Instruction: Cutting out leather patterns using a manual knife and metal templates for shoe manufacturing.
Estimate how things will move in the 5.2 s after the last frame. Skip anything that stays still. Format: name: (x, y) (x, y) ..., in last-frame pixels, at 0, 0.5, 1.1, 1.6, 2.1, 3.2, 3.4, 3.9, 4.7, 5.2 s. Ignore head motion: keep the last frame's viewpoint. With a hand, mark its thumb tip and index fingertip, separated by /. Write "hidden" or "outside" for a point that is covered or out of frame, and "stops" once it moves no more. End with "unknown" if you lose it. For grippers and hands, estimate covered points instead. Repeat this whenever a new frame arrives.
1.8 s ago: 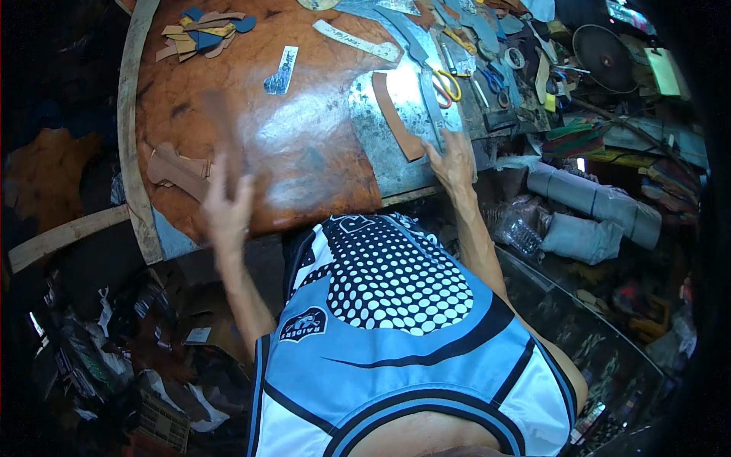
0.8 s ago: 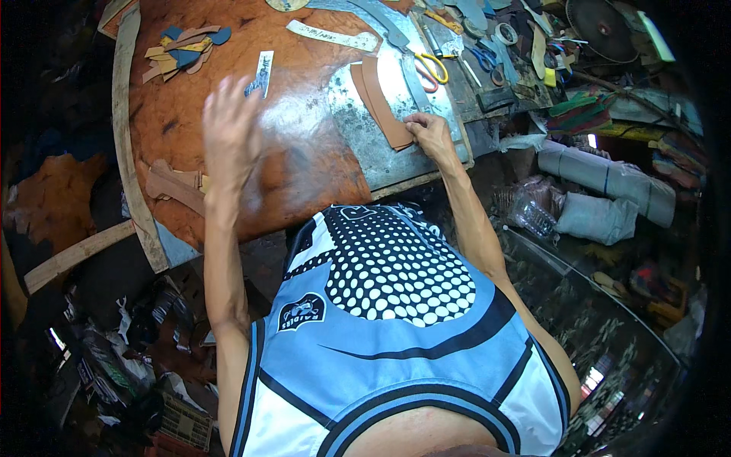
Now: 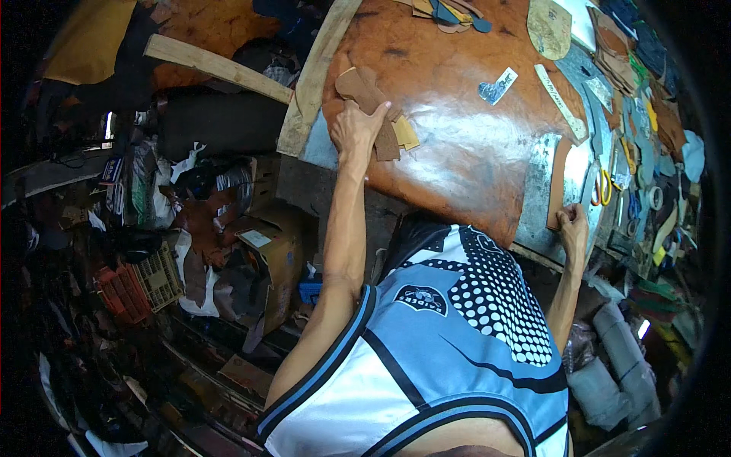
curved brown leather piece: (560, 183) (495, 131) (491, 146) (478, 127) stops
curved brown leather piece: (556, 185) (492, 132) (481, 146) (478, 144) (478, 144) hidden hidden hidden hidden hidden
curved brown leather pieces: (375, 114) (356, 127) (460, 170) (480, 159) (457, 125) stops
stack of short brown leather pieces: (377, 91) (377, 91) (377, 91) (377, 91) (388, 101) (486, 165) (492, 168) (479, 154) (459, 177) (474, 160)
short brown leather piece: hidden hidden hidden hidden hidden hidden hidden hidden (489, 171) (500, 152)
left hand: (384, 106)/(358, 113) (352, 112)/(357, 112) (447, 161)/(442, 157) (460, 147)/(464, 133) (378, 90)/(358, 64) (471, 153)/(487, 151) (484, 160)/(491, 147) (476, 157)/(478, 142) (442, 150)/(449, 145) (454, 138)/(455, 129)
right hand: (561, 212)/(567, 212) (516, 159)/(515, 155) (512, 168)/(505, 160) (512, 167)/(512, 153) (507, 186)/(507, 173) (493, 178)/(482, 163) (499, 177)/(484, 166) (486, 183)/(489, 166) (499, 185)/(502, 162) (512, 173)/(517, 158)

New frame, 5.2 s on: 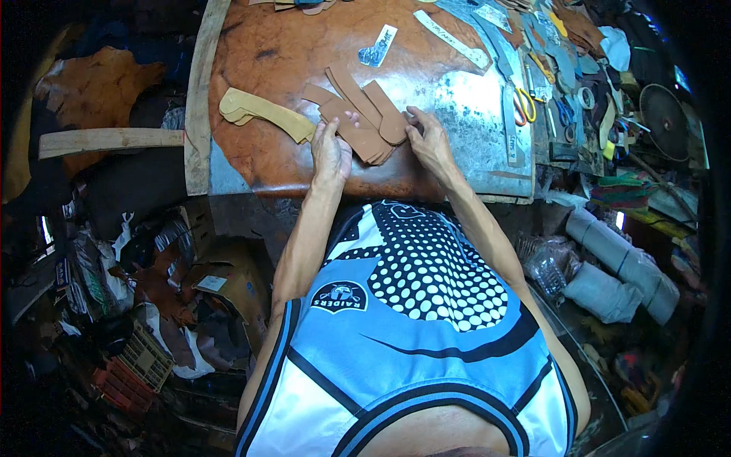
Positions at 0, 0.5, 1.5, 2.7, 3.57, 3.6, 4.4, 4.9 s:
stack of yellow leather pieces: (267, 113) (267, 113) (255, 128) (258, 173) (255, 179) (255, 179) (246, 186) (247, 196)
left hand: (335, 118)/(335, 108) (266, 115)/(247, 105) (249, 119)/(242, 90) (296, 176)/(297, 162) (304, 175)/(300, 162) (304, 175)/(300, 162) (277, 174)/(282, 164) (274, 181)/(276, 171)
right hand: (409, 126)/(410, 110) (416, 126)/(414, 112) (417, 123)/(412, 110) (314, 186)/(313, 156) (317, 172)/(316, 163) (317, 172)/(316, 163) (330, 157)/(331, 132) (308, 168)/(304, 155)

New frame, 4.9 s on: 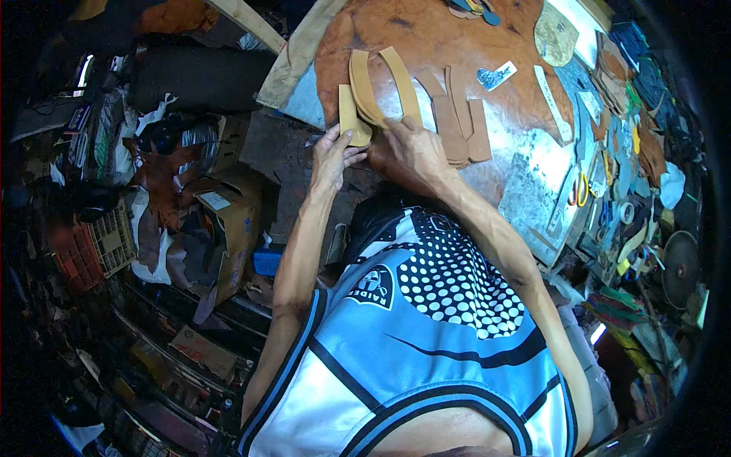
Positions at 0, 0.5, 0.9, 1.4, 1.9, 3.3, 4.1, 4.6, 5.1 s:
stack of yellow leather pieces: (352, 119) (351, 111) (333, 116) (394, 102) (397, 104) (354, 97) outside stops
curved yellow leather piece: (364, 90) (366, 90) (366, 88) (358, 67) stops
short yellow leather piece: hidden hidden (339, 111) (365, 105) (377, 116) (384, 99) (375, 105) stops
pile of brown, yellow and blue leather pieces: (473, 10) (473, 10) (473, 10) (473, 10) (473, 10) (473, 10) (473, 10) outside outside
left hand: (349, 131)/(353, 124) (363, 122)/(368, 117) (332, 130)/(336, 123) (334, 132)/(352, 126) (349, 128)/(357, 131) (337, 110)/(332, 102) (413, 2)/(389, 8) (460, 3)/outside (465, 9)/outside
right hand: (389, 136)/(391, 123) (391, 138)/(389, 128) (400, 136)/(395, 123) (372, 136)/(363, 139) (381, 152)/(377, 158) (399, 109)/(395, 102) (517, 185)/(520, 175) (521, 154)/(525, 142) (485, 16)/(486, 2)

